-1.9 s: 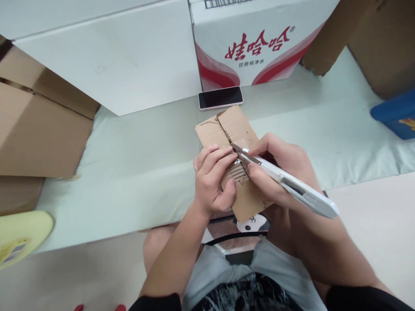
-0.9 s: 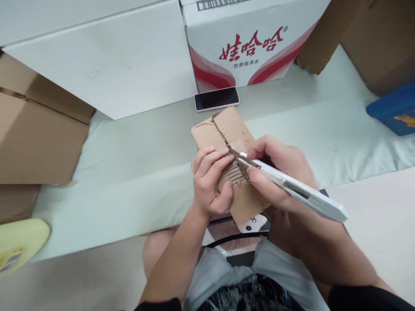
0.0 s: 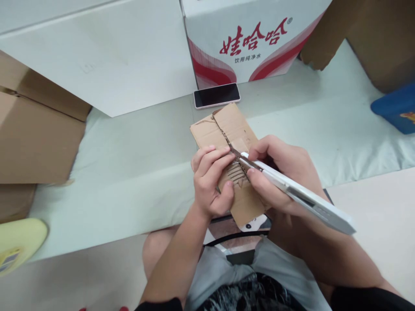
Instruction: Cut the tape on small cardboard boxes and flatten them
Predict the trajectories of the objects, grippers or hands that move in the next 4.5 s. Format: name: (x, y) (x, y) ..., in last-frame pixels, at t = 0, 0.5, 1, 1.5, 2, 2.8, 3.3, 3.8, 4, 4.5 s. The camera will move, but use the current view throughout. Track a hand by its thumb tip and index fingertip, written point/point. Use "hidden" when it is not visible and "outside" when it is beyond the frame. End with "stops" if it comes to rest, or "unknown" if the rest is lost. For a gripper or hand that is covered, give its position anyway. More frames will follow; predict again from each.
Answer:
small brown cardboard box: (231, 163) (231, 163) (232, 163) (234, 164) (217, 154) (194, 143) (193, 129) (210, 133) (207, 131) (210, 135)
white utility knife: (290, 188) (290, 190) (290, 190) (304, 178) (272, 141) (242, 144) (243, 147) hidden hidden hidden
left hand: (233, 181)/(237, 158) (233, 182)/(237, 158) (232, 181)/(237, 159) (232, 181)/(236, 157) (202, 168)/(207, 149) (167, 151)/(157, 145) (167, 148)/(154, 142) (181, 149)/(160, 141) (181, 152)/(150, 143) (180, 158)/(161, 145)
right hand: (251, 172)/(253, 166) (251, 171)/(254, 167) (253, 172)/(254, 168) (259, 164)/(263, 162) (267, 136)/(264, 125) (246, 151)/(235, 146) (232, 170)/(226, 138) (230, 168)/(225, 147) (229, 168)/(225, 151) (228, 168)/(227, 150)

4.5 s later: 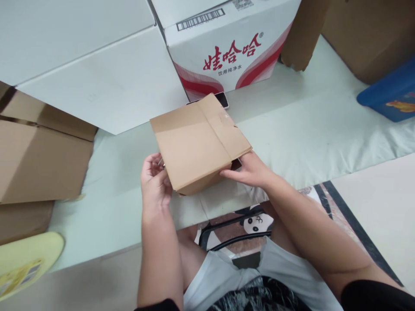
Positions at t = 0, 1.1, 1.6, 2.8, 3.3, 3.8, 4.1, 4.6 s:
small brown cardboard box: (200, 143) (214, 146) (214, 147) (213, 147) (212, 146) stops
left hand: (175, 167)/(157, 156) (177, 159)/(175, 160) (184, 163)/(177, 159) (179, 159)/(176, 162) (188, 162)/(181, 161) (187, 160)/(182, 162) (186, 161)/(182, 162) (170, 155)/(176, 161)
right hand: (219, 172)/(217, 155) (238, 150)/(229, 138) (238, 152)/(234, 135) (235, 155)/(232, 136) (233, 157)/(228, 141) (235, 156)/(232, 140) (235, 154)/(231, 141) (231, 155)/(227, 140)

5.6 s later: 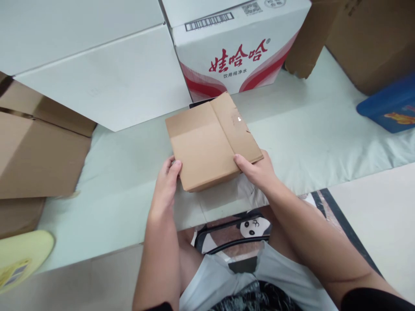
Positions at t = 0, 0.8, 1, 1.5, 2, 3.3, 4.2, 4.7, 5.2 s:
small brown cardboard box: (212, 143) (212, 141) (212, 141) (212, 141) (212, 141) (212, 142) (207, 145) (209, 147) (228, 147)
left hand: (179, 160)/(182, 156) (180, 159)/(182, 157) (180, 159)/(181, 157) (180, 159)/(182, 157) (179, 159)/(182, 157) (178, 159)/(182, 158) (171, 163)/(160, 156) (170, 158)/(168, 151) (185, 165)/(191, 160)
right hand: (233, 156)/(233, 155) (235, 154)/(236, 157) (235, 153)/(236, 158) (235, 153)/(237, 160) (235, 154)/(235, 159) (235, 155)/(235, 162) (260, 139)/(244, 161) (239, 151)/(239, 161) unknown

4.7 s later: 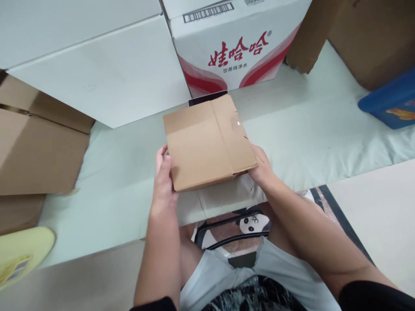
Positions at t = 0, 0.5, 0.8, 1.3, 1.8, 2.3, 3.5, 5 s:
small brown cardboard box: (208, 143) (227, 144) (179, 130) (182, 133) (203, 145) (201, 147) (199, 141) (198, 139)
left hand: (169, 154)/(167, 148) (184, 162)/(190, 156) (152, 157)/(161, 151) (158, 155)/(159, 149) (180, 166)/(166, 145) (176, 158)/(164, 152) (165, 160)/(162, 158) (165, 165)/(160, 155)

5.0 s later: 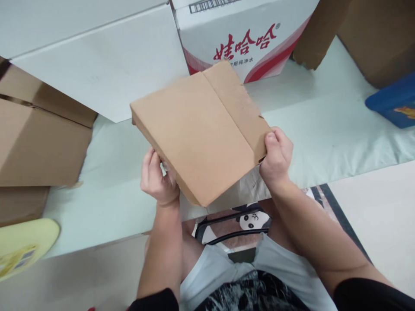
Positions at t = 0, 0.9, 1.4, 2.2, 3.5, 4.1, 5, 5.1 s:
small brown cardboard box: (202, 134) (215, 147) (207, 149) (214, 146) (213, 148) (210, 150) stops
left hand: (168, 160)/(164, 149) (187, 167)/(176, 145) (164, 161)/(168, 153) (180, 164)/(164, 157) (174, 163)/(164, 154) (156, 155)/(163, 158) (160, 158)/(166, 154) (160, 158)/(166, 154)
right hand: (267, 129)/(264, 146) (267, 126)/(277, 144) (263, 126)/(270, 146) (266, 130)/(275, 145) (265, 129)/(271, 147) (265, 128)/(270, 147) (260, 133)/(265, 146) (260, 132)/(264, 146)

